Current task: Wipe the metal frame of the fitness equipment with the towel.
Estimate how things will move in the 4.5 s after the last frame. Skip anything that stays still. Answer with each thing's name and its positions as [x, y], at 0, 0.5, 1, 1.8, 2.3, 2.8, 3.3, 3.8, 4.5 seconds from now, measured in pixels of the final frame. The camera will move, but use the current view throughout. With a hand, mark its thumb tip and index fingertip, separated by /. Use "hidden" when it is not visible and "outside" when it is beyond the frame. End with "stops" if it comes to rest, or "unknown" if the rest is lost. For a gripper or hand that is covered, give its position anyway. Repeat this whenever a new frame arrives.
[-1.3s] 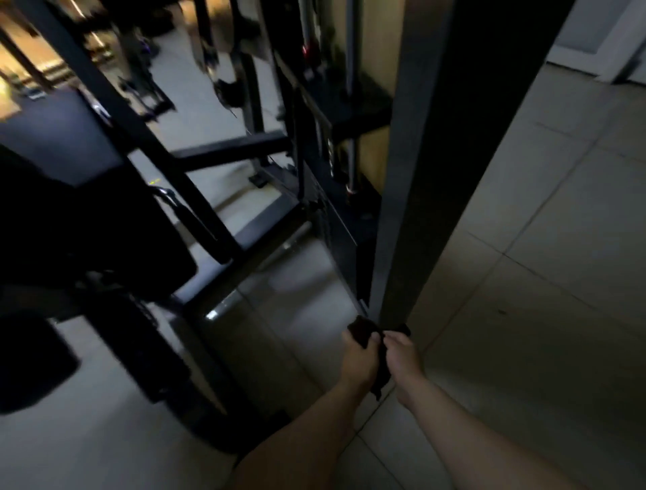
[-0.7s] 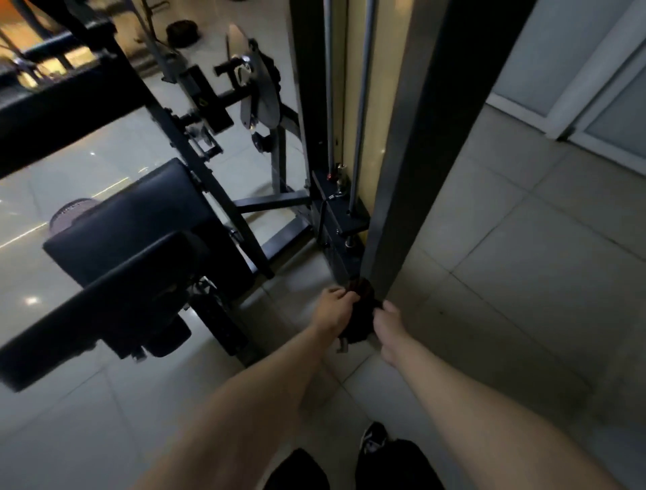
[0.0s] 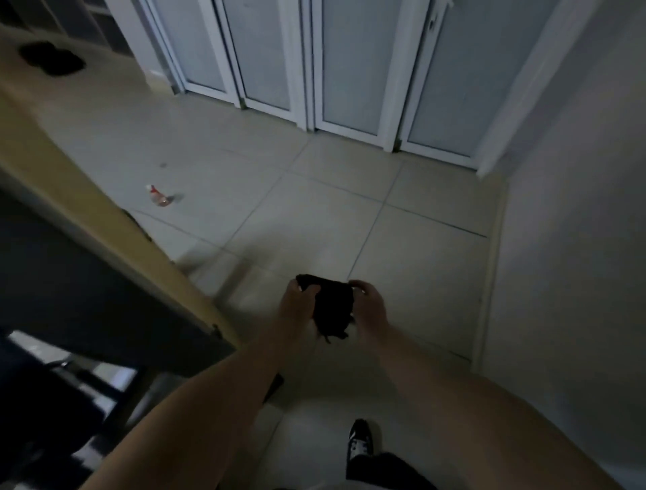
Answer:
dark brown towel: [331, 303] [324, 218] [259, 151] [112, 110] outside outside outside outside outside
left hand: [316, 287]/[312, 283] [318, 201]/[321, 206] [250, 142]/[252, 145] [102, 105]/[99, 103] outside outside outside outside outside
right hand: [353, 293]/[343, 289] [341, 197]/[332, 198] [264, 134]/[258, 135] [100, 99]/[95, 101] outside outside outside outside outside

